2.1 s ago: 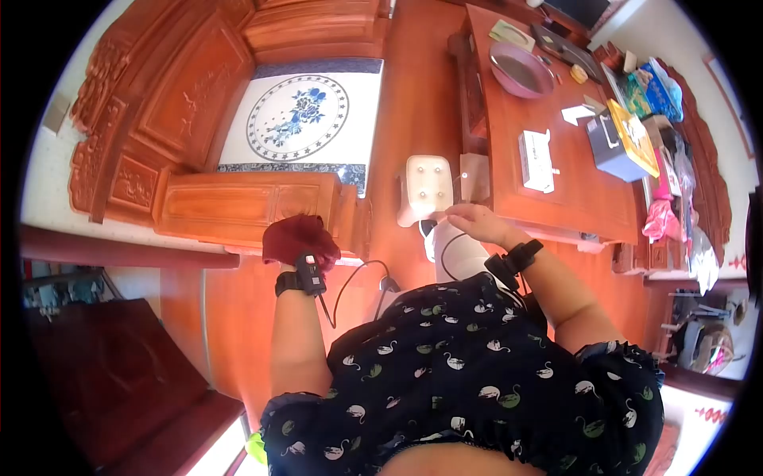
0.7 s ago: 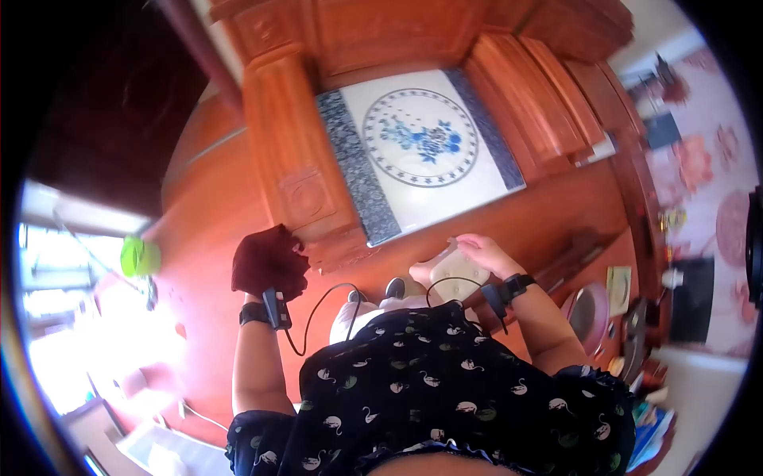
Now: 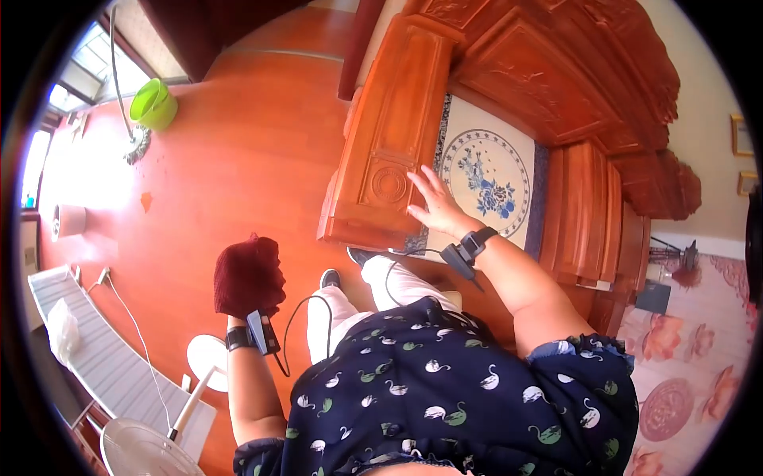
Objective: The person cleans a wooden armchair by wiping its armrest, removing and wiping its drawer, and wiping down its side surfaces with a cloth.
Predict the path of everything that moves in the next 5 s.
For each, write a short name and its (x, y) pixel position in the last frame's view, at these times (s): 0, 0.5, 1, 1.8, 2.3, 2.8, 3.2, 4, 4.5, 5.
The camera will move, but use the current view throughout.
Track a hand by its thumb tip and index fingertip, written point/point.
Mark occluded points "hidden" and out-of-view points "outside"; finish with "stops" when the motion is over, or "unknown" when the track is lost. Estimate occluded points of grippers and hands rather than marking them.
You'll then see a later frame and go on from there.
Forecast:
dark red cloth: (249, 277) (339, 170) (379, 155) (372, 163) (307, 244) (332, 237) (356, 239) (341, 246) (321, 263) (353, 249)
left hand: (279, 275)/(271, 263) (347, 178)/(349, 149) (392, 161)/(392, 148) (408, 173)/(411, 167) (289, 249)/(289, 247) (348, 239)/(327, 235) (385, 244)/(375, 238) (372, 257)/(377, 240) (335, 264)/(334, 253) (382, 252)/(383, 249)
right hand: (408, 212)/(409, 175) (420, 174)/(415, 156) (446, 169)/(444, 155) (444, 168)/(441, 154) (384, 187)/(378, 159) (381, 192)/(377, 159) (381, 193)/(376, 160) unknown

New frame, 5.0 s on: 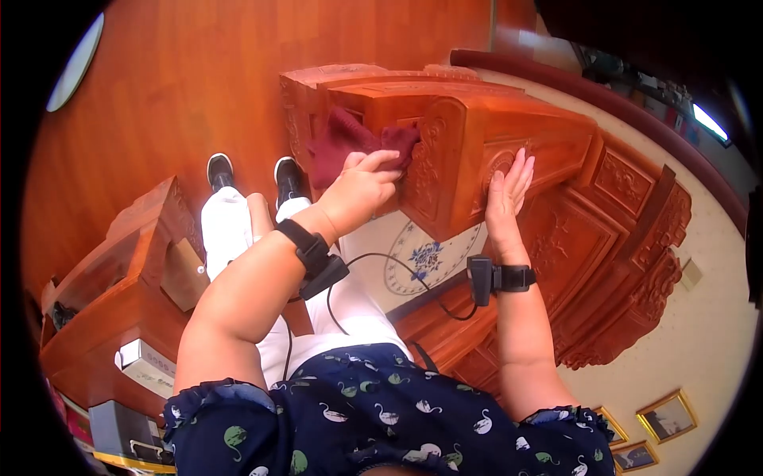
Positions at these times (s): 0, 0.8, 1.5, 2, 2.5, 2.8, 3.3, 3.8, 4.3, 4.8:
dark red cloth: (358, 145) (348, 95) (372, 103) (355, 99) (317, 163) (303, 138) (362, 186) (290, 189) (291, 163) (307, 154)
left hand: (378, 196)/(383, 195) (390, 137)/(414, 94) (376, 145)/(400, 98) (395, 151)/(409, 149) (306, 213)/(338, 207) (287, 159)/(296, 130) (371, 223)/(384, 204) (325, 209)/(332, 172) (305, 181)/(298, 156) (314, 170)/(308, 148)

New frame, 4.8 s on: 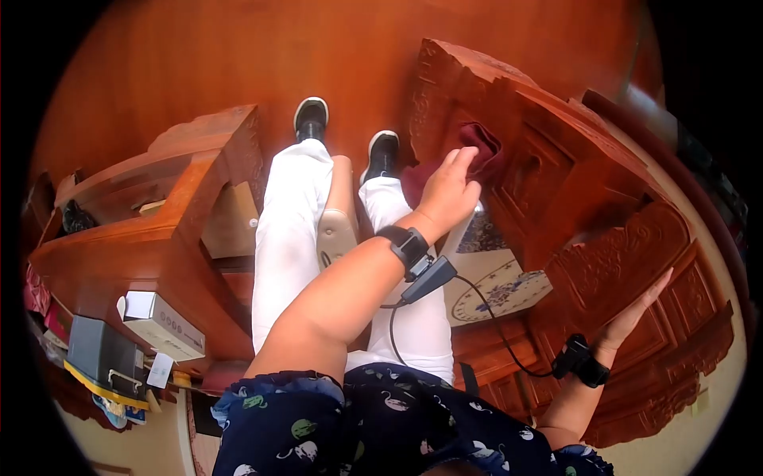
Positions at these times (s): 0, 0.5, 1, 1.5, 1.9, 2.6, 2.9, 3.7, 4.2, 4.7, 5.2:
dark red cloth: (467, 157) (465, 59) (450, 100) (471, 240) (447, 215) (575, 107) (542, 175) (515, 221) (480, 169) (470, 247) (523, 330)
left hand: (469, 182)/(472, 151) (468, 71)/(475, 47) (466, 87)/(470, 52) (483, 245)/(501, 217) (480, 201)/(492, 180) (580, 143)/(585, 107) (532, 208)/(548, 179) (515, 247)/(526, 208) (491, 143)/(506, 137) (476, 229)/(490, 231) (495, 178)/(517, 173)
right hand: (662, 292)/(670, 267) (641, 292)/(653, 273) (664, 286)/(678, 271) (459, 305)/(501, 294) (451, 229)/(485, 213) (501, 269)/(503, 257) (500, 263)/(500, 251) (496, 267)/(496, 254) (486, 275)/(495, 260) (481, 254)/(500, 243) (523, 360)/(544, 344)

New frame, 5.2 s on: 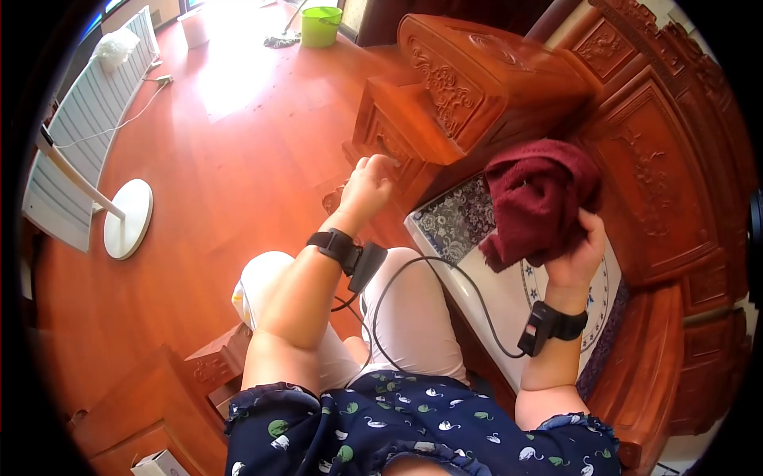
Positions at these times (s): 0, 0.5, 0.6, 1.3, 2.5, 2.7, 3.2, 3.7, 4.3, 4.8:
dark red cloth: (539, 200) (493, 211) (493, 213) (478, 216) (356, 187) (341, 192) (348, 196) (384, 154) (304, 126) (268, 150)
small wooden drawer: (387, 143) (386, 145) (385, 144) (367, 151) (319, 157) (334, 151) (309, 162) (281, 163) (269, 171) (271, 183)
left hand: (384, 180)/(390, 163) (374, 187)/(387, 163) (385, 172)/(386, 155) (326, 160)/(336, 175) (281, 180)/(301, 185) (282, 181)/(300, 180) (261, 189)/(282, 188) (262, 191)/(281, 190) (263, 191)/(283, 191) (270, 188)/(293, 189)
right hand: (586, 209)/(570, 177) (541, 216)/(522, 179) (539, 214)/(520, 177) (517, 214)/(498, 178) (320, 213)/(325, 180) (316, 225)/(312, 192) (341, 230)/(330, 197) (395, 129)/(393, 102) (302, 132)/(293, 125) (279, 176)/(259, 164)

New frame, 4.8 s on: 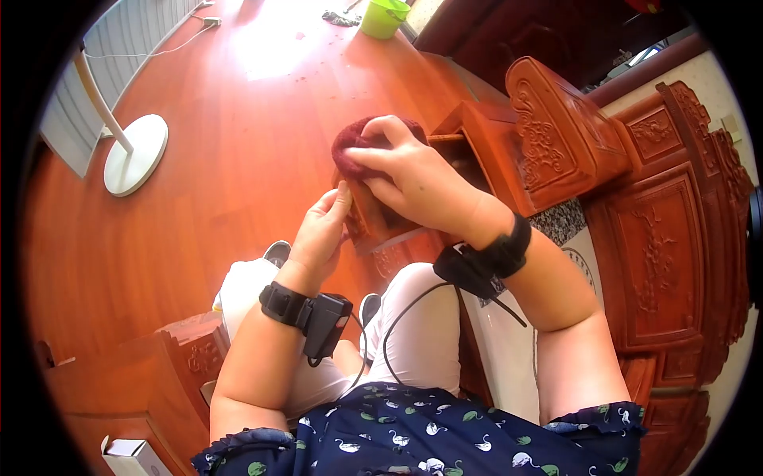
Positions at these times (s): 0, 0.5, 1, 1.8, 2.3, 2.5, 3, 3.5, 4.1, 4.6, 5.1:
dark red cloth: (367, 145) (410, 221) (473, 125) (408, 207) (404, 230) (412, 219) (475, 263) (363, 259) (329, 219) (363, 166) (397, 218)
small wooden drawer: (399, 200) (413, 177) (413, 182) (433, 187) (440, 194) (439, 199) (433, 214) (433, 214) (433, 214) (447, 193) (457, 189)
left hand: (342, 183)/(363, 190) (356, 178)/(374, 193) (356, 179)/(374, 189) (362, 175)/(379, 187) (363, 169)/(378, 182) (370, 169)/(382, 182) (349, 169)/(374, 187) (319, 174)/(354, 183) (321, 165)/(324, 168) (380, 175)/(381, 150) (411, 239)/(431, 221)
right hand: (370, 179)/(352, 157) (453, 268)/(435, 259) (485, 97)/(471, 86) (428, 254)/(414, 236) (416, 277)/(407, 254) (418, 271)/(411, 249) (499, 271)/(493, 248) (393, 240)/(363, 226) (435, 229)/(436, 206) (424, 230)/(430, 201) (442, 223)/(447, 199)

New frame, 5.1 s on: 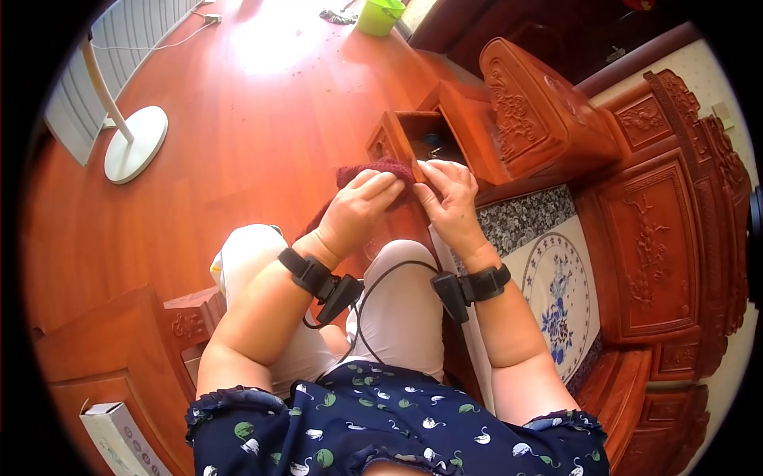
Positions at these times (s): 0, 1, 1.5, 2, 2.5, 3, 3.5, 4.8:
dark red cloth: (370, 181) (368, 158) (348, 193) (368, 155) (359, 179) (362, 171) (357, 157) (371, 197)
small wooden drawer: (420, 145) (414, 146) (401, 153) (411, 149) (409, 148) (413, 149) (412, 148) (420, 150)
left hand: (383, 202)/(401, 183) (374, 166)/(375, 146) (350, 164)/(359, 157) (358, 167)/(373, 146) (369, 181)/(380, 158) (371, 181)/(380, 158) (361, 181)/(375, 159) (379, 193)/(393, 179)

